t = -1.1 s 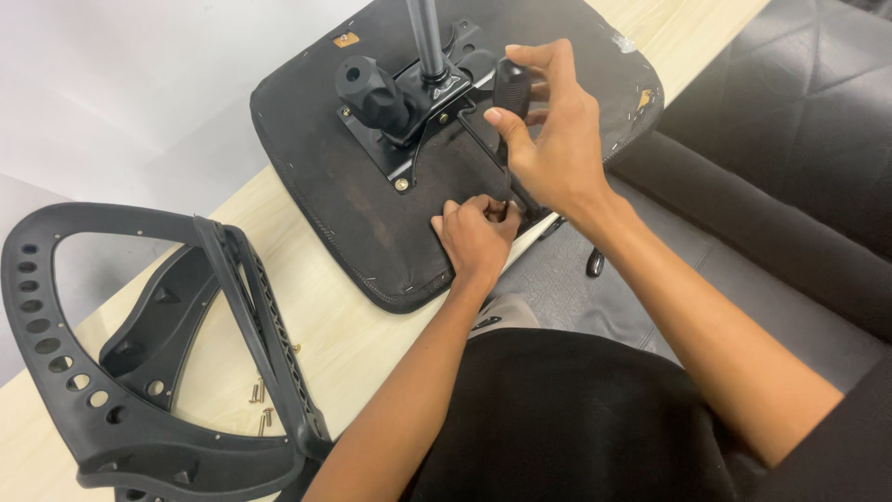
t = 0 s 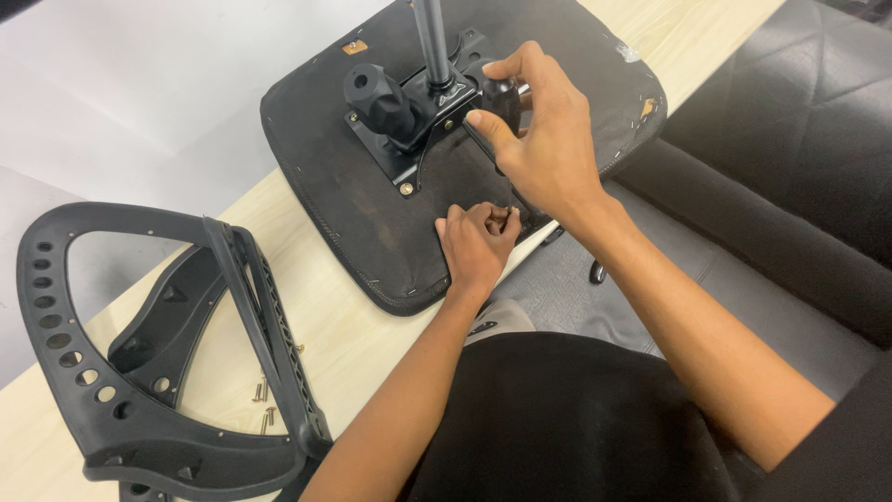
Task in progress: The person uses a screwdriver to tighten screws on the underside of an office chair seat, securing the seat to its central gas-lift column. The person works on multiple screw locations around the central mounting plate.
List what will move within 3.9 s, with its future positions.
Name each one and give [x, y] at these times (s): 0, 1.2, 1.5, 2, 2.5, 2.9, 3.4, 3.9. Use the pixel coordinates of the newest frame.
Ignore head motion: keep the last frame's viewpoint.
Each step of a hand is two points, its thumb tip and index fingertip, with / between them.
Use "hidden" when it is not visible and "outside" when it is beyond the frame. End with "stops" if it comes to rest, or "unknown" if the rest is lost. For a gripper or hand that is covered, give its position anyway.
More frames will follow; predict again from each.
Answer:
black-handled screwdriver: [503, 123] [515, 134] [511, 143] [508, 139] [508, 135] [510, 134] [524, 138] [527, 142]
right hand: [471, 116]/[499, 74] [484, 117]/[504, 69] [509, 109]/[492, 82] [506, 100]/[483, 69] [500, 89]/[487, 66] [503, 65]/[495, 68] [534, 50]/[516, 73] [542, 59]/[531, 104]

